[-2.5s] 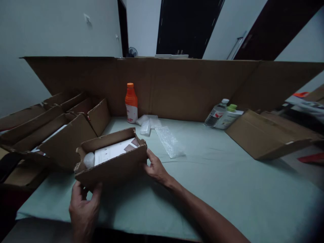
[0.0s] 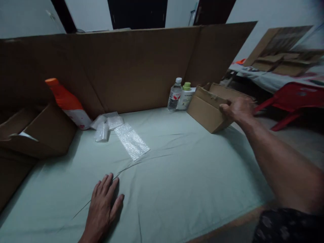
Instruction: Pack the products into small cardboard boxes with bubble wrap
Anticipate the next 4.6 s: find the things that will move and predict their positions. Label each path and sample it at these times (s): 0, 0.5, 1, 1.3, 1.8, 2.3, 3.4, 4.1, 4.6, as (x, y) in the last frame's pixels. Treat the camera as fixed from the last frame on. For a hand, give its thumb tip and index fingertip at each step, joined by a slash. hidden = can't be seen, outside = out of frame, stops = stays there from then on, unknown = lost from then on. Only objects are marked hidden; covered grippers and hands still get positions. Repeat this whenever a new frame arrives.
small cardboard box with purple-white packs: (215, 108) (183, 138) (165, 155) stops
bubble wrap strip: (132, 140) (132, 140) (132, 140) (126, 141) (114, 155) (112, 157) (114, 160) (110, 163) (112, 170)
left hand: (119, 194)/(119, 179) (118, 194)/(119, 181) (103, 175)/(108, 170) (99, 175)/(104, 171) (105, 181)/(109, 170) (99, 176)/(104, 172) (101, 175)/(103, 167) (101, 177)/(105, 167) (103, 179)/(107, 172)
right hand: (215, 99)/(221, 108) (190, 146)/(187, 145) (141, 209)/(130, 205) (122, 162)/(117, 160) (105, 179)/(103, 175) (109, 191)/(108, 171) (114, 179)/(111, 176) (112, 180)/(109, 176) (114, 176)/(112, 172)

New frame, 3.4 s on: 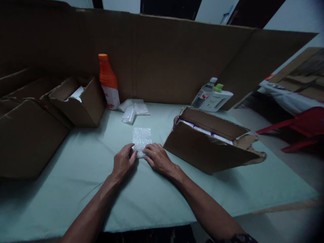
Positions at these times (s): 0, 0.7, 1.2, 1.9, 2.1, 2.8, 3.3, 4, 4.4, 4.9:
bubble wrap strip: (142, 142) (138, 145) (139, 150) (140, 153) (139, 153) (138, 154) (140, 151) (138, 151) (137, 153) (136, 154)
left hand: (135, 152)/(135, 145) (134, 154)/(137, 146) (135, 156)/(139, 151) (134, 154)/(137, 151) (133, 154)/(134, 147) (133, 157)/(137, 150) (133, 156)/(136, 143) (135, 151)/(131, 141) stops
right hand: (145, 158)/(142, 155) (143, 158)/(141, 154) (146, 155)/(144, 151) (144, 154)/(142, 150) (142, 157)/(141, 152) (141, 158)/(140, 151) (145, 156)/(142, 141) (143, 154)/(141, 150) (139, 159)/(139, 154) (139, 161)/(137, 153)

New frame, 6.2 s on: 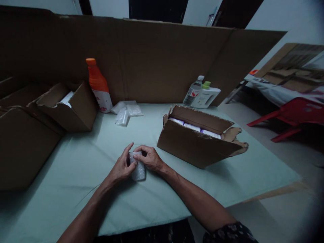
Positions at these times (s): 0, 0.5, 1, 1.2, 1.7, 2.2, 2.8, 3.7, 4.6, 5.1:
small cardboard box with purple-white packs: (198, 138) (198, 138) (198, 138) (198, 138) (198, 138) (198, 138) (201, 139) (208, 138) (201, 141) (201, 141)
bubble wrap strip: (137, 167) (138, 160) (139, 154) (141, 150) (173, 161) (209, 164) (282, 134) (192, 133) (187, 133) (185, 132)
left hand: (137, 162)/(132, 143) (138, 162)/(139, 153) (135, 160)/(137, 154) (135, 160)/(137, 154) (136, 160)/(136, 153) (139, 159)/(136, 154) (183, 134)/(192, 127) (180, 136)/(185, 136) (189, 127)/(192, 122) (196, 127)/(181, 127)
right hand: (134, 156)/(134, 155) (137, 150)/(138, 149) (140, 146)/(142, 146) (143, 142)/(145, 143) (181, 155)/(179, 153) (228, 158)/(222, 156) (313, 129)/(320, 122) (206, 128)/(203, 119) (208, 142)/(200, 139) (203, 136)/(195, 132)

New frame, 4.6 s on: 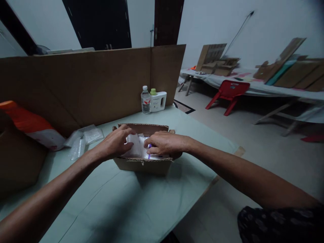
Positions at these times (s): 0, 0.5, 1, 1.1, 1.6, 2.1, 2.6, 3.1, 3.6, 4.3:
bubble wrap strip: (137, 145) (136, 145) (135, 145) (138, 144) (149, 147) (139, 145) (140, 145) (144, 143) (141, 142) (143, 140)
left hand: (131, 142)/(136, 135) (136, 141)/(129, 142) (124, 141)/(126, 129) (123, 142)/(127, 131) (139, 151)/(142, 148) (112, 139)/(117, 140) (121, 143)/(113, 154) (133, 142)/(118, 151) (90, 150)/(89, 143) (119, 149)/(115, 135)
right hand: (148, 151)/(145, 149) (145, 146)/(141, 143) (148, 144)/(145, 144) (157, 144)/(154, 145) (164, 146)/(163, 148) (168, 146)/(167, 149) (163, 146)/(168, 152) (170, 148)/(173, 152) (189, 151)/(186, 140) (163, 159)/(168, 142)

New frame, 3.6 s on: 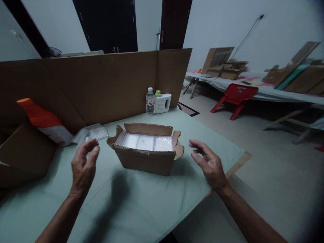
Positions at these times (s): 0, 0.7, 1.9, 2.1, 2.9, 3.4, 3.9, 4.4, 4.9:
small cardboard box with purple-white packs: (147, 151) (150, 148) outside outside outside outside outside stops
bubble wrap strip: (145, 142) (147, 139) outside outside outside outside outside stops
bubble wrap sheet: (84, 137) (84, 137) (84, 137) (84, 137) (84, 137) (84, 137) (84, 137) (84, 137) (85, 145)
left hand: (97, 146)/(96, 140) (124, 147)/(120, 134) outside outside outside outside unknown
right hand: (192, 152)/(190, 141) (166, 158)/(171, 142) outside/(85, 193) unknown

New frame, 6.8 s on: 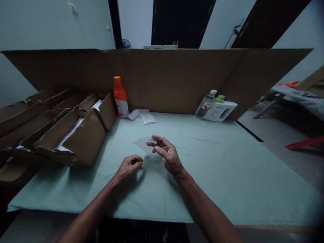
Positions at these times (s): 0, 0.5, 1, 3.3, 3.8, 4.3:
bubble wrap sheet: (147, 144) (139, 145) (108, 123) hidden (114, 113) (119, 104)
left hand: (142, 162)/(142, 159) (133, 148)/(133, 149) (119, 152)/(123, 150) (122, 153)/(126, 151) (122, 153)/(126, 150) (118, 149)/(122, 147)
right hand: (154, 147)/(152, 137) (141, 128)/(139, 122) (90, 108)/(90, 107) unknown

